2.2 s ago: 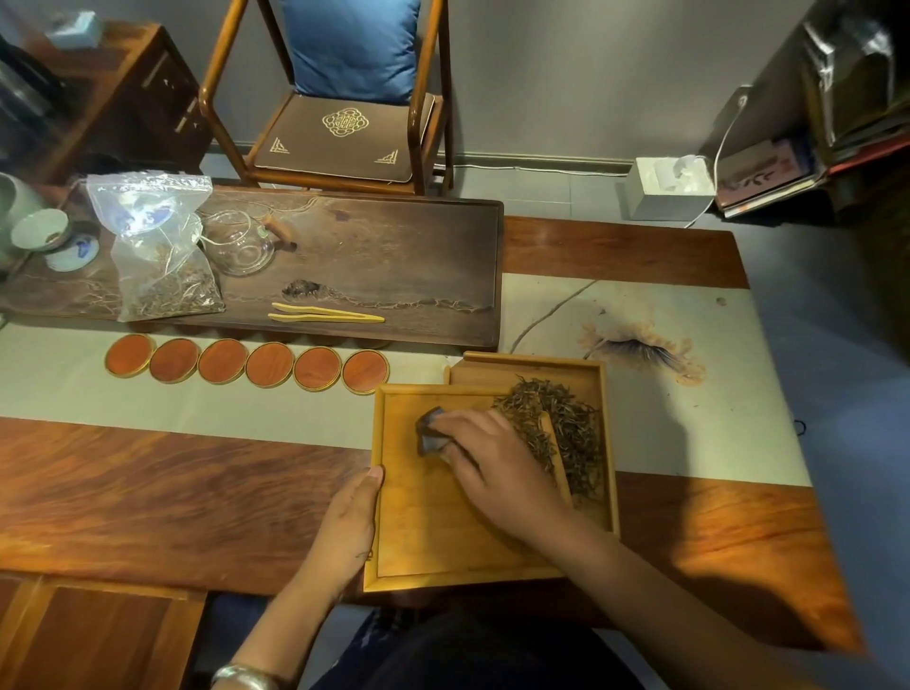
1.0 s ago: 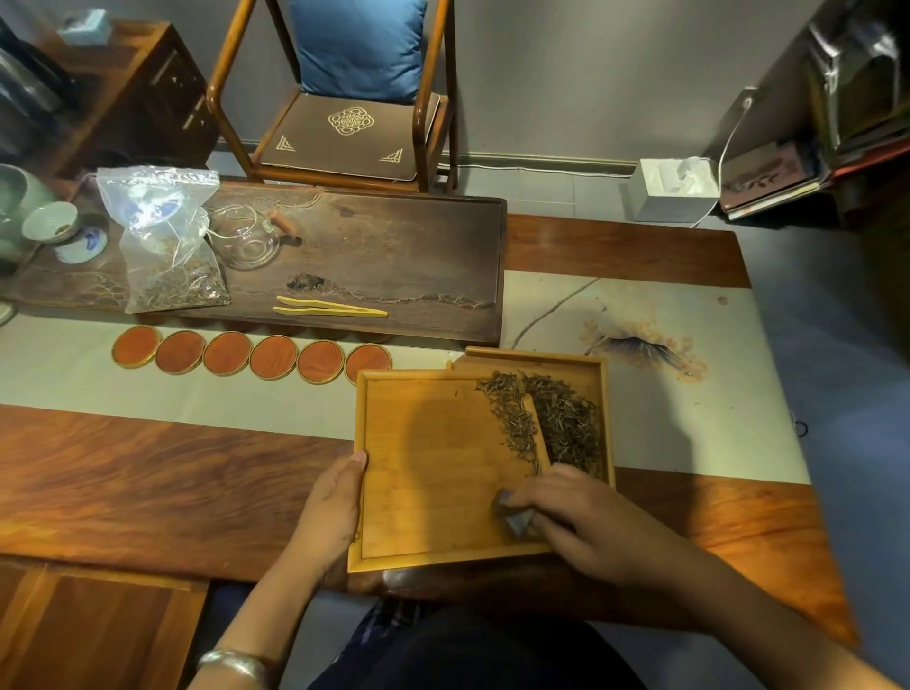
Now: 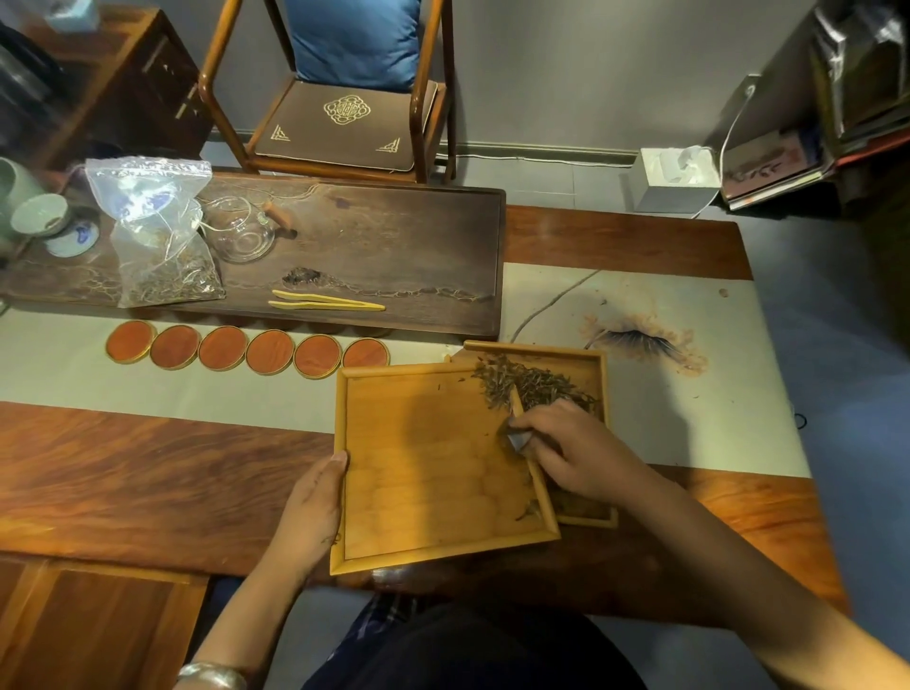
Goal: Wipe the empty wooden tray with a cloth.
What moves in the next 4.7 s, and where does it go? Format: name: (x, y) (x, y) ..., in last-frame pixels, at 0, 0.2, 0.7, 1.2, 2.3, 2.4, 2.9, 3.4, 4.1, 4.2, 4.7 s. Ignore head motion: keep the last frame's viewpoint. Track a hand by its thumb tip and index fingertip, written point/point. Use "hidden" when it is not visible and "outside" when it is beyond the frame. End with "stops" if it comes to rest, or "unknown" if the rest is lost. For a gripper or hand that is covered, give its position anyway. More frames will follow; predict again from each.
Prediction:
square bamboo tray: (437, 465) (433, 464) (433, 468) (444, 483) (457, 493) (461, 492) (451, 490) (465, 485) (444, 476) (441, 472) (435, 491)
folded purple-grey cloth: (516, 435) (540, 507) (529, 510) (516, 424) (515, 401) (482, 407) (489, 408) (421, 423) (501, 481) (499, 507) (498, 372)
left hand: (341, 447)/(367, 463) (342, 446)/(367, 465) (340, 443)/(369, 460) (353, 458)/(381, 472) (366, 464)/(392, 481) (368, 462)/(394, 480) (356, 466)/(384, 484) (373, 452)/(399, 469) (351, 450)/(377, 470) (347, 447)/(374, 470) (337, 465)/(367, 486)
right hand: (528, 438)/(504, 426) (551, 502)/(522, 492) (540, 504)/(515, 496) (527, 417)/(513, 413) (525, 402)/(519, 383) (490, 412)/(482, 388) (502, 412)/(494, 391) (431, 431)/(419, 405) (505, 480)/(486, 455) (505, 509)/(484, 488) (509, 368)/(501, 352)

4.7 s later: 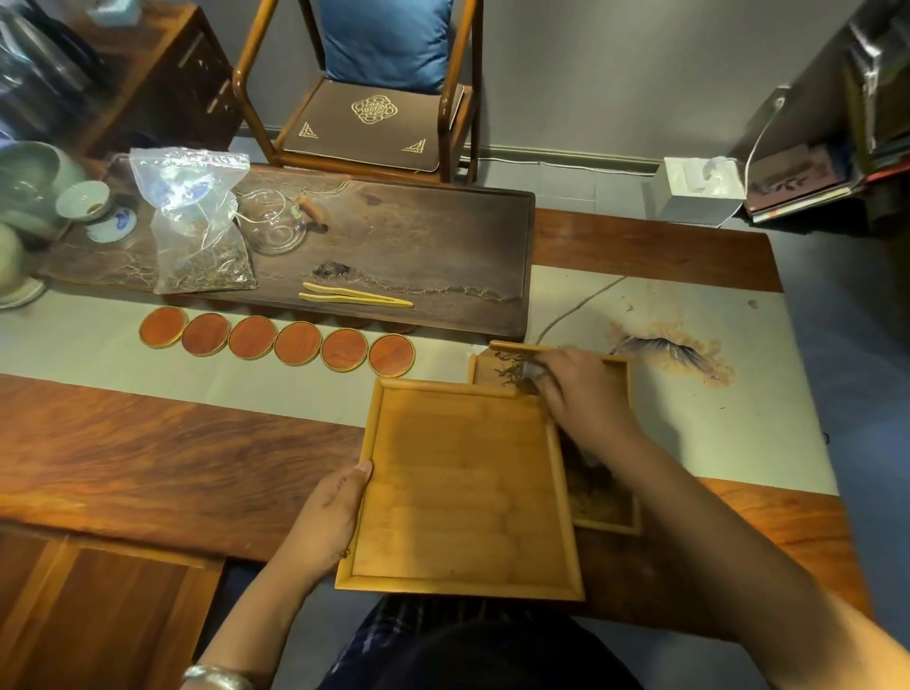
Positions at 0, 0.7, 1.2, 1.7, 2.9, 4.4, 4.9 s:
square bamboo tray: (462, 487) (474, 448) (575, 412) (666, 391) (631, 396) (252, 459) (269, 448)
folded purple-grey cloth: (533, 371) (469, 310) (461, 307) stops
left hand: (367, 456)/(396, 478) (381, 428)/(406, 449) (467, 374)/(489, 396) (509, 385)/(521, 412) (481, 420)/(498, 434) (213, 481)/(201, 502) (225, 469)/(204, 484)
right hand: (540, 369)/(531, 352) (518, 289)/(519, 281) (661, 427)/(636, 425) (757, 412)/(730, 402) (708, 403)/(684, 404) (369, 471)/(371, 480) (378, 468)/(382, 475)

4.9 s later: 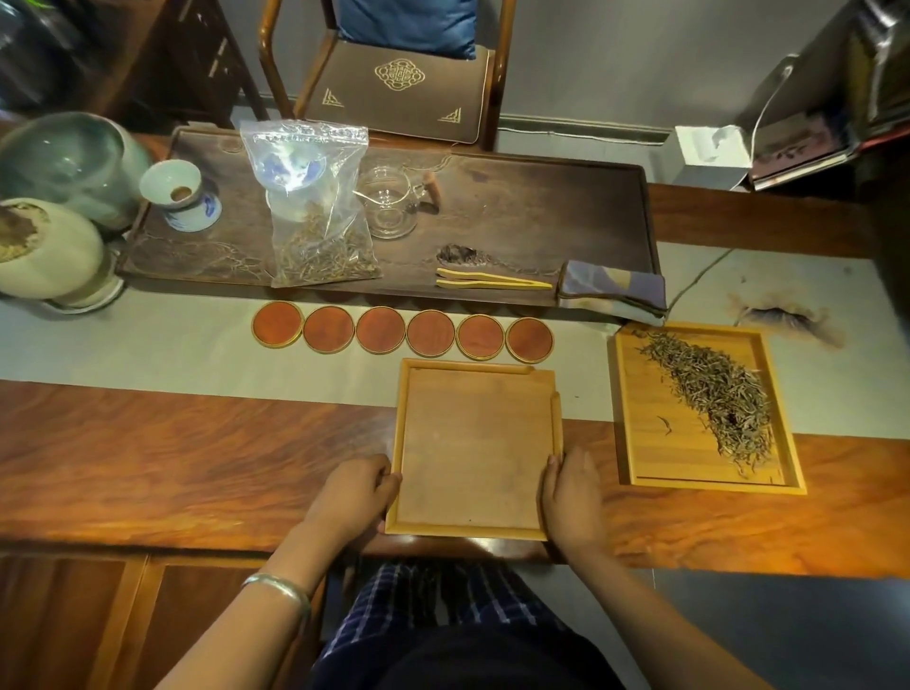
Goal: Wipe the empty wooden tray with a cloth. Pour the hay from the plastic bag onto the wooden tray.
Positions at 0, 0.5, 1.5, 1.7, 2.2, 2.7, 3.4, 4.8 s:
clear plastic zip bag: (314, 203) (314, 203) (319, 208) (315, 203) (385, 355) (451, 401) (458, 402) (454, 409)
batch of dried tea leaves (hay): (326, 256) (326, 256) (324, 252) (320, 251) (393, 413) (440, 467) (430, 452) (437, 468)
left hand: (399, 471)/(386, 488) (377, 443)/(362, 464) (308, 262)/(296, 237) (304, 269)/(290, 244) (368, 440)/(352, 368) (400, 470)/(418, 401) (398, 477)/(403, 425) (456, 393)/(460, 422)
right hand: (556, 456)/(556, 462) (562, 443)/(564, 448) (350, 255)/(367, 249) (348, 258)/(361, 251) (428, 424)/(456, 414) (465, 279)/(454, 297) (486, 328)/(491, 336) (470, 377)/(462, 408)

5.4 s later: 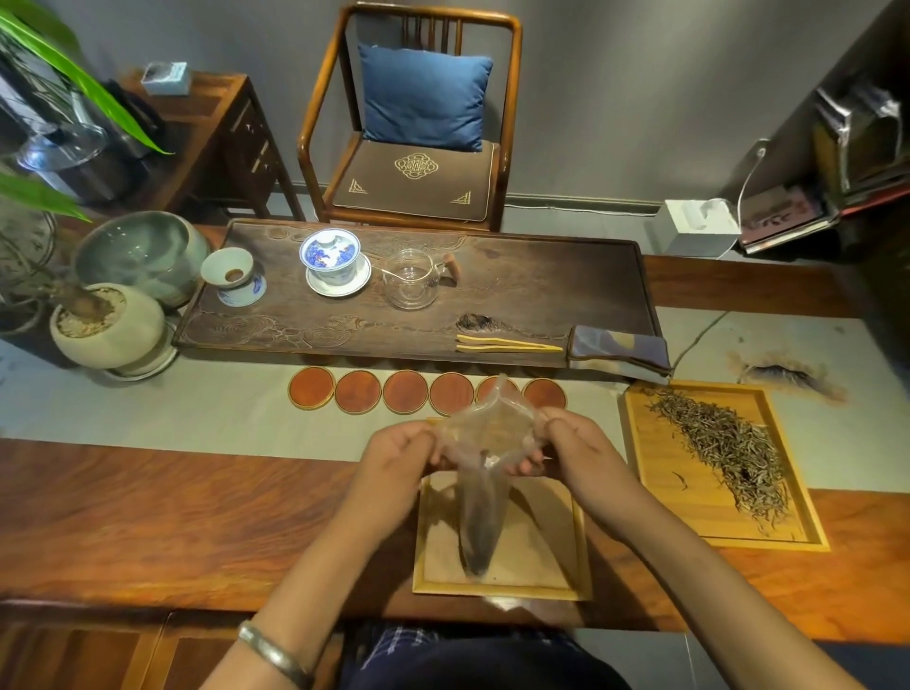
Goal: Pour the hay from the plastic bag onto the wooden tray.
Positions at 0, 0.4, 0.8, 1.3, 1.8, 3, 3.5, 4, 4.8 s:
clear plastic zip bag: (488, 472) (487, 459) (495, 445) (502, 440) (518, 541) (512, 583) (499, 571) (492, 552) (503, 561)
batch of dried tea leaves (hay): (482, 524) (476, 450) (477, 448) (475, 474) (492, 589) (494, 576) (488, 553) (487, 503) (488, 491)
left hand: (436, 436)/(440, 466) (424, 443)/(429, 475) (446, 422)/(454, 459) (390, 454)/(405, 468) (475, 636)/(489, 550) (504, 646)/(486, 620) (485, 618)/(472, 596) (453, 544)/(464, 562) (456, 559)/(456, 543)
right hand: (538, 424)/(529, 455) (550, 444)/(581, 466) (473, 533)/(508, 463) (467, 469)/(473, 448) (514, 610)/(481, 572) (542, 614)/(543, 639) (536, 578)/(536, 618) (543, 565)/(535, 575) (549, 556)/(546, 544)

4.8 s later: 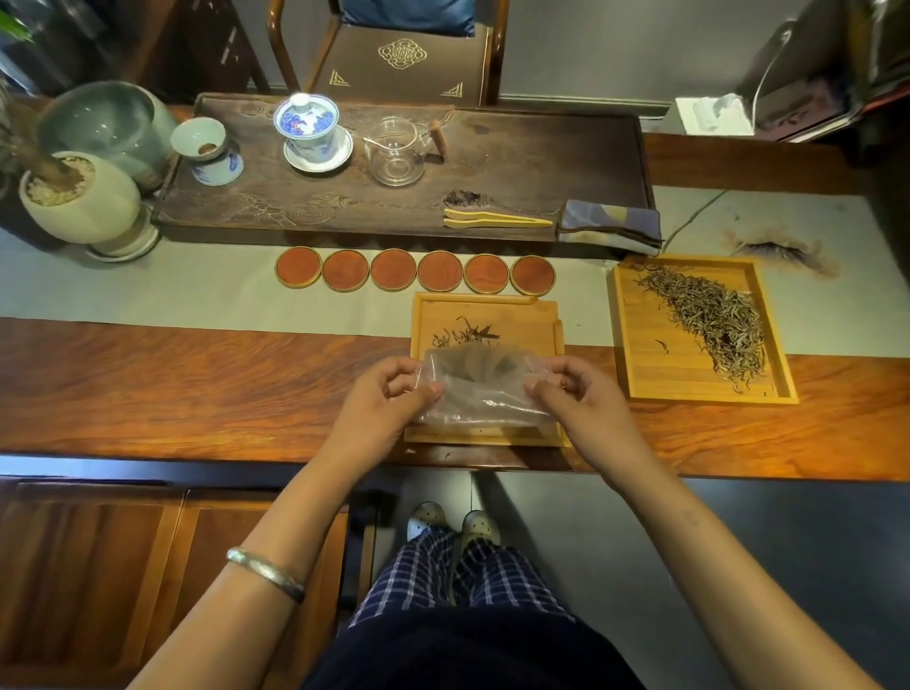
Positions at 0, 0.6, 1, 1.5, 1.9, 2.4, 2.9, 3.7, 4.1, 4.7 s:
clear plastic zip bag: (483, 387) (497, 362) (504, 346) (498, 345) (482, 404) (479, 379) (462, 355) (289, 235) (304, 237) (307, 239)
batch of dried tea leaves (hay): (476, 363) (473, 390) stops
left hand: (439, 386)/(439, 375) (443, 353)/(445, 344) (444, 335)/(448, 325) (440, 366)/(436, 333) (455, 469)/(448, 458) (443, 407)/(448, 416) (424, 385)/(431, 375) (241, 235)/(243, 235) (261, 245)/(266, 247) (224, 247)/(229, 236)
right hand: (527, 381)/(524, 371) (552, 349)/(547, 342) (571, 319)/(559, 331) (563, 352)/(557, 338) (528, 465)/(529, 449) (531, 410)/(526, 411) (516, 366)/(508, 368) (336, 230)/(341, 234) (345, 242)/(353, 248) (464, 213)/(468, 202)

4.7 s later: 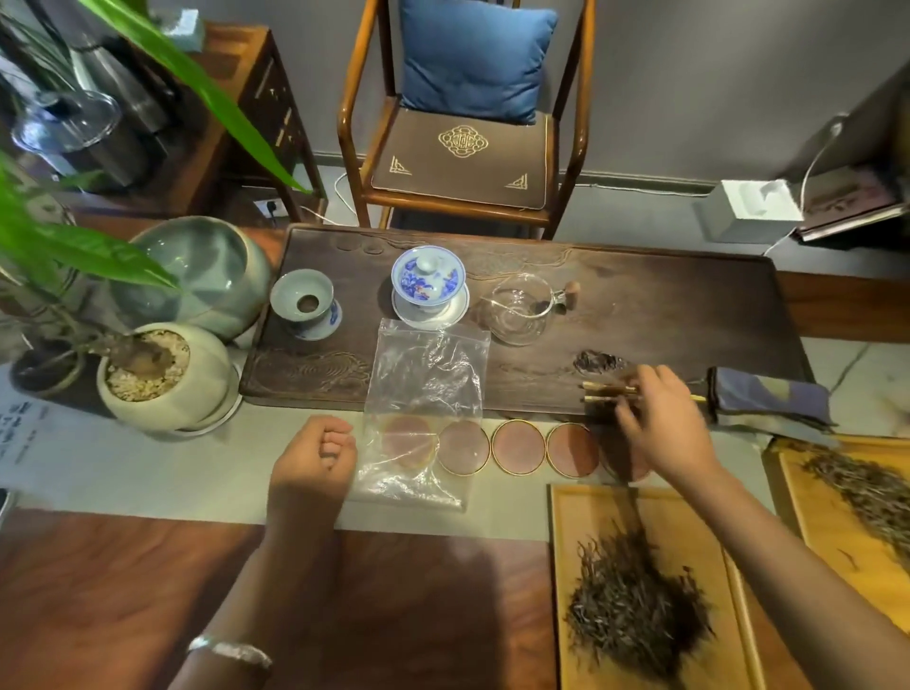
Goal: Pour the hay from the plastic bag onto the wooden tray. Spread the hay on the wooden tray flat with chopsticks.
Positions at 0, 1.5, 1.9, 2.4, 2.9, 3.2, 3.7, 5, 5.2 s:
bamboo tongs (chopsticks): (637, 393) (687, 571) (634, 580) (601, 589) (615, 635) (610, 656) (617, 638) (693, 648) (684, 641)
batch of dried tea leaves (hay): (637, 603) (637, 603) (628, 577) (634, 573) (638, 583) (637, 586) (637, 585) (626, 582) (631, 590)
left hand: (338, 445)/(348, 436) (563, 657)/(569, 671) (565, 659)/(570, 676) (567, 663)/(573, 678) (560, 659)/(556, 657) (562, 659)/(561, 660) (563, 660)/(557, 654) (563, 658)/(567, 669) (560, 659)/(558, 658)
right hand: (620, 402)/(627, 391) (720, 633)/(720, 600) (667, 639)/(668, 606) (633, 643)/(632, 611) outside/(646, 662) outside/(644, 683) outside/(648, 663) outside/(726, 684) outside/(717, 673)

